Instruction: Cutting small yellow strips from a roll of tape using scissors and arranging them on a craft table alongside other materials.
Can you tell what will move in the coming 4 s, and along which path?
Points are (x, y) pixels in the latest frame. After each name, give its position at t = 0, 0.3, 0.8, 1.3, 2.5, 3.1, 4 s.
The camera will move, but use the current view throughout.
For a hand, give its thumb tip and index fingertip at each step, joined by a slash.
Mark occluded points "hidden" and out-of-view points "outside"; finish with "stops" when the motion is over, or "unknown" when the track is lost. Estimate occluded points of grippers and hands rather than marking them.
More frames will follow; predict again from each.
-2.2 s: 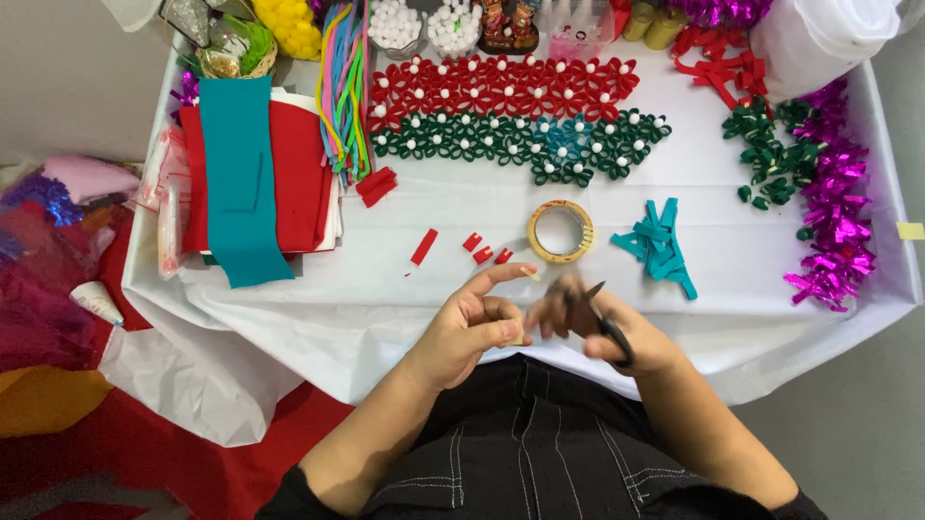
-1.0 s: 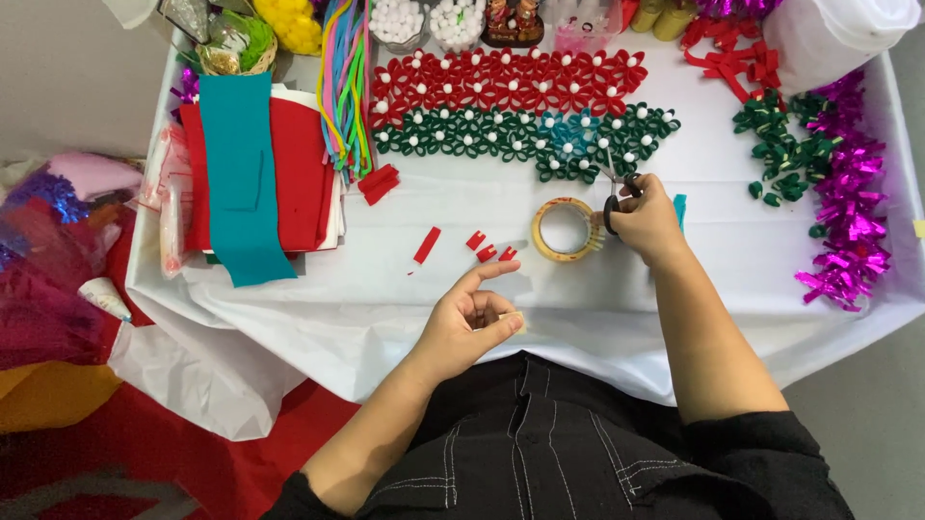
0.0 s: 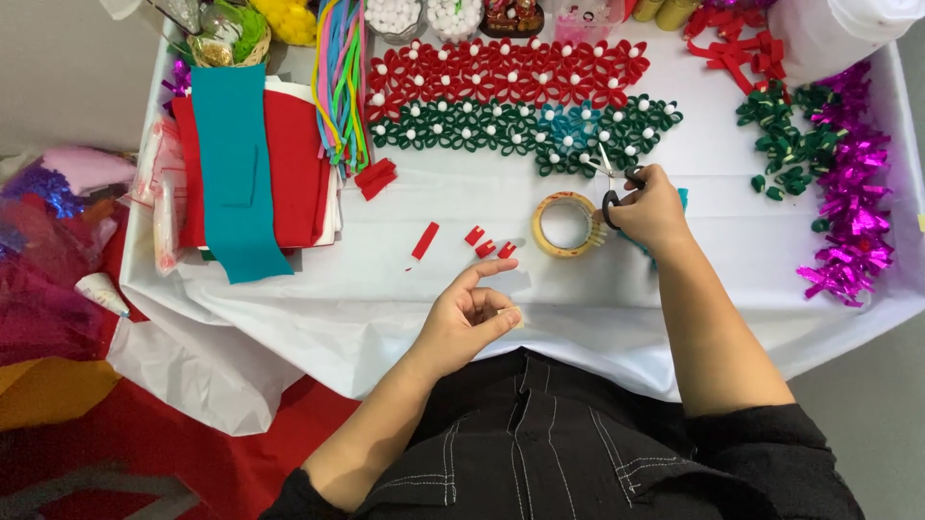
black-handled scissors: (614, 181) (634, 207) (552, 319) (555, 323) (566, 330) (620, 264) (612, 177)
short piece of yellow tape: (515, 315) (506, 289) (516, 282) (516, 283) (516, 341) (535, 357) (513, 346)
left hand: (517, 317)/(513, 264) (509, 291)/(508, 278) (514, 287)/(498, 252) (517, 288)/(500, 256) (518, 325)/(535, 285) (537, 346)/(553, 277) (516, 330)/(520, 264)
right hand: (609, 212)/(626, 189) (600, 209)/(627, 188) (528, 347)/(561, 328) (531, 352)/(558, 339) (553, 360)/(571, 364) (557, 289)/(599, 244) (603, 208)/(615, 178)

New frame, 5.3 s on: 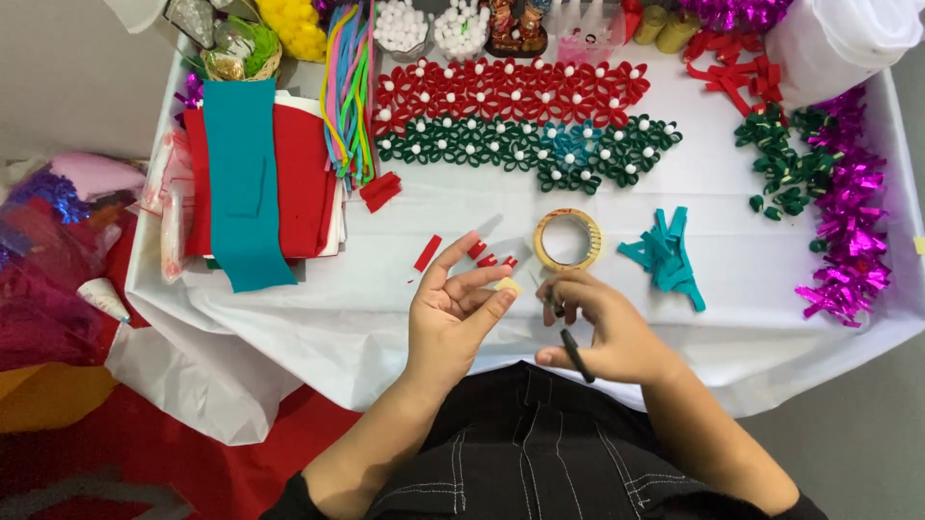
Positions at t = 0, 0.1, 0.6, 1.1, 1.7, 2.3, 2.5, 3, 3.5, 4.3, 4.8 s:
black-handled scissors: (567, 335) (555, 326) (555, 327) (555, 328) (566, 341) (611, 262) (638, 234) (620, 187) (614, 186) (585, 316) (556, 333)
short piece of yellow tape: (507, 286) (511, 288) (521, 295) (522, 300) (515, 347) (534, 354) (531, 349) (515, 344) (510, 343) (512, 300) (519, 302)
left hand: (511, 294)/(475, 238) (514, 297)/(467, 235) (519, 301)/(468, 235) (519, 302)/(484, 245) (503, 321)/(530, 297) (525, 334)/(540, 278) (525, 332)/(534, 273) (507, 323)/(515, 274) (503, 321)/(513, 275) (516, 306)/(476, 239) (516, 311)/(464, 241)
right hand: (524, 361)/(548, 322) (529, 361)/(561, 337) (535, 360)/(572, 348) (538, 359)/(576, 355) (569, 358)/(583, 388) (555, 284)/(593, 250) (580, 262)/(618, 221) (586, 218)/(609, 188) (596, 222)/(610, 189) (547, 324)/(567, 298) (532, 363)/(566, 350)

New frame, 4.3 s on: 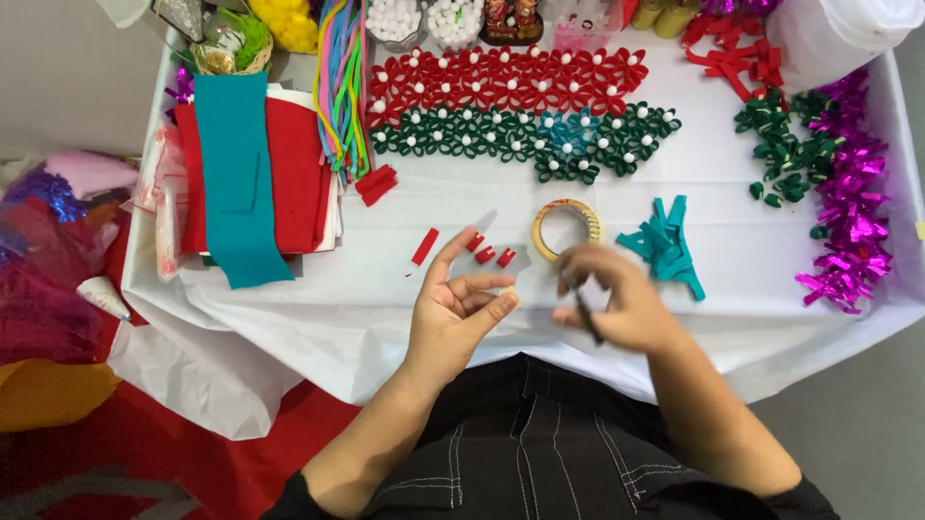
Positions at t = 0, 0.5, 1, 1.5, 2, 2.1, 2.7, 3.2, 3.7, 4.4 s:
black-handled scissors: (582, 308) (554, 325) (557, 330) (562, 329) (566, 351) (594, 316) (632, 229) (600, 168) (588, 169) (612, 225)
short piece of yellow tape: (509, 293) (516, 295) (521, 298) (520, 326) (505, 339) (505, 340) (525, 342) (511, 335) (506, 332) (508, 301)
left hand: (513, 299)/(472, 232) (513, 304)/(460, 234) (515, 306)/(468, 238) (515, 323)/(522, 289) (492, 315)/(524, 287) (491, 315)/(521, 279) (515, 323)/(530, 276) (500, 312)/(517, 277) (496, 310)/(512, 276) (502, 292)/(481, 241)
right hand: (545, 317)/(564, 290) (530, 356)/(564, 342) (533, 355)/(569, 345) (539, 356)/(576, 351) (576, 382)/(555, 387) (585, 356)/(582, 335) (579, 245)/(621, 213) (582, 202)/(605, 165) (593, 203)/(598, 167) (578, 232)/(592, 202)

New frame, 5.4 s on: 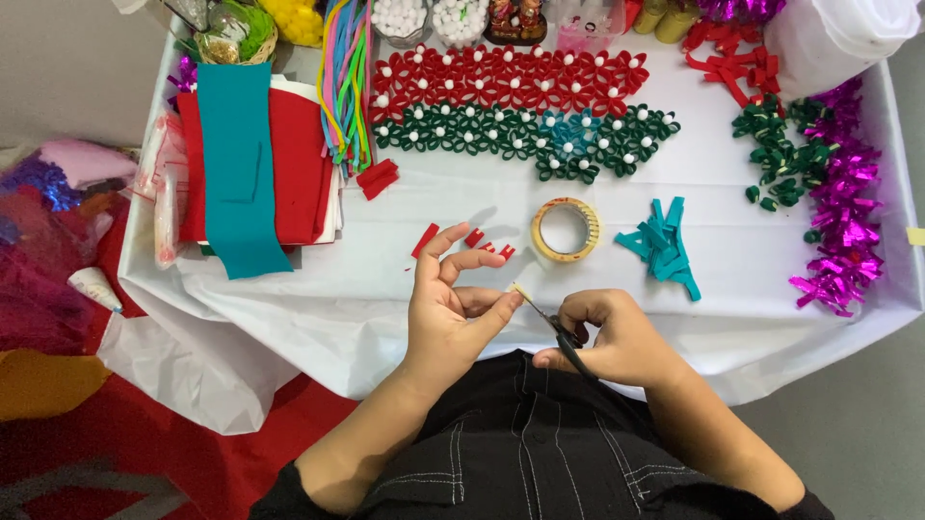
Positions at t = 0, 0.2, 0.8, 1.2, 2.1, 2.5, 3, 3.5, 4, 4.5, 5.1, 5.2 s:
black-handled scissors: (559, 329) (560, 330) (564, 327) (565, 344) (635, 187) (584, 166) (580, 167) (583, 167) (570, 314) (564, 316) (653, 261) (669, 254)
short piece of yellow tape: (517, 290) (519, 291) (517, 306) (520, 324) (520, 314) (505, 315) (503, 313) (505, 313) (500, 282) (508, 273) (592, 263) (616, 249)
left hand: (514, 299)/(462, 230) (515, 300)/(465, 231) (511, 307)/(482, 238) (502, 314)/(512, 249) (503, 314)/(494, 243) (487, 313)/(485, 251) (488, 310)/(487, 251) (491, 308)/(489, 252) (493, 279)/(469, 236) (493, 275)/(479, 235) (501, 297)/(490, 248) (489, 292)/(481, 246)
right hand: (534, 357)/(570, 350) (536, 357)/(572, 351) (544, 358)/(582, 354) (569, 367)/(575, 388) (595, 207)/(630, 172) (573, 198)/(586, 159) (582, 196)/(581, 160) (588, 197)/(591, 154) (530, 329)/(552, 300) (522, 329)/(546, 315) (593, 261)/(642, 244) (623, 247)/(668, 247)

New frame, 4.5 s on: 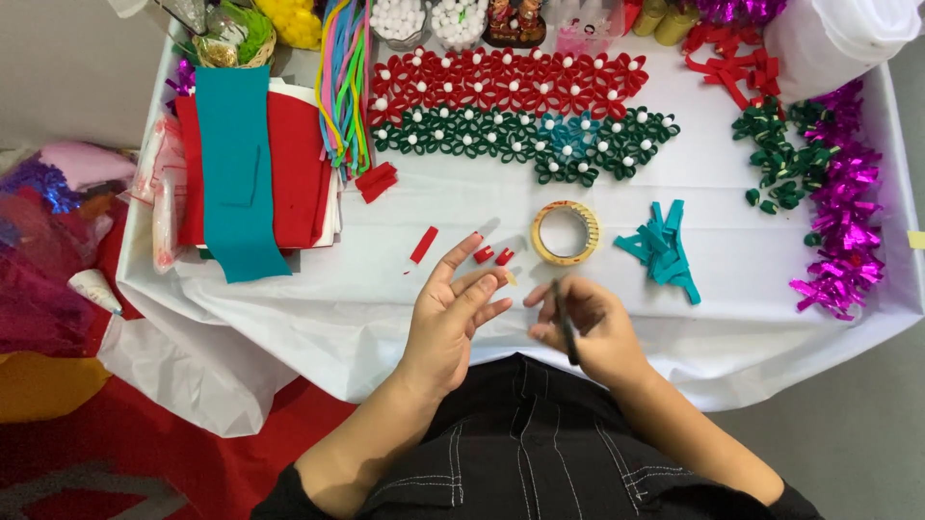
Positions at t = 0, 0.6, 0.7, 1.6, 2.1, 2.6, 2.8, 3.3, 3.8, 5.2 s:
black-handled scissors: (564, 321) (653, 264) (670, 258) (617, 232) (612, 226) (726, 244) (784, 259) (741, 265) (740, 266) outside
short piece of yellow tape: (507, 277) (592, 266) (616, 252) (587, 253) hidden hidden hidden hidden hidden hidden
longer piece of yellow tape: (916, 240) (916, 240) (916, 240) (916, 240) (916, 240) (916, 240) (916, 240) (916, 240) (916, 240) (921, 217)
left hand: (493, 280)/(478, 239) (500, 302)/(490, 252) (488, 296)/(480, 250) (479, 297)/(472, 265) (474, 295)/(466, 266) (420, 279)/(409, 257) (405, 274)/(397, 252) (398, 240)/(390, 225) stops
right hand: (521, 334)/(546, 320) (593, 265)/(642, 248) (623, 250)/(668, 250) (591, 253)/(622, 233) (601, 248)/(623, 229) (709, 217)/(725, 220) (775, 231)/(790, 237) (734, 244)/(751, 247) (728, 246)/(746, 251) outside

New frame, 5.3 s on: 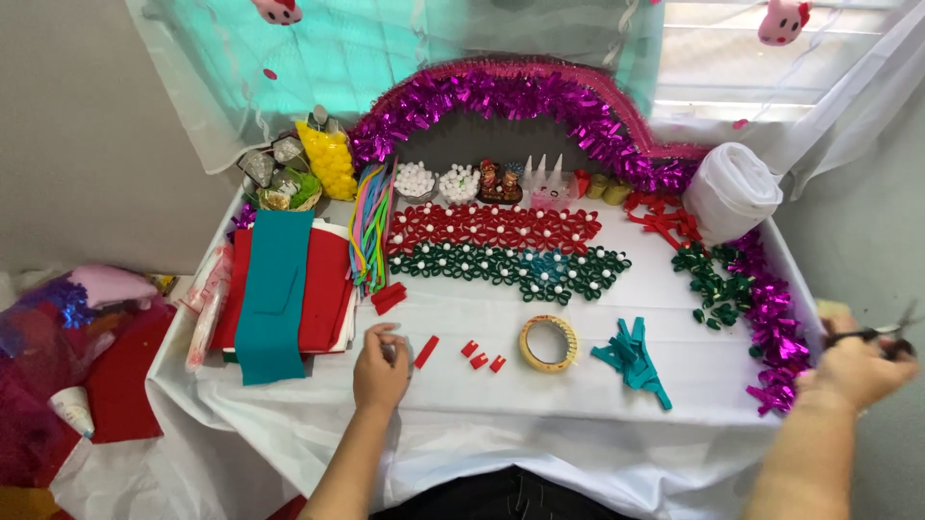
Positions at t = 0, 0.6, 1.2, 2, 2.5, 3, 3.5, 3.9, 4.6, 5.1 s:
black-handled scissors: (882, 335) (614, 382) (565, 408) (557, 395) (558, 399) (558, 394) (557, 396) (558, 394) (581, 416) (600, 352)
longer piece of yellow tape: (830, 309) (540, 342) (526, 352) (526, 353) (524, 355) (524, 356) (523, 358) (519, 360) (484, 340) (531, 374)
left hand: (399, 342)/(394, 330) (538, 356)/(527, 321) (532, 358)/(518, 355) (531, 358)/(519, 357) (532, 358)/(521, 359) (535, 360)/(521, 361) (535, 362)/(521, 362) (528, 362)/(518, 362) (459, 365)/(475, 331) (535, 410)/(522, 361)
right hand: (843, 318)/(890, 339) (563, 388)/(608, 355) (527, 429)/(559, 410) (521, 424)/(576, 427) (522, 427)/(579, 430) (523, 422)/(577, 429) (522, 425)/(579, 430) (525, 422)/(593, 427) (589, 445)/(555, 454) (551, 362)/(576, 344)

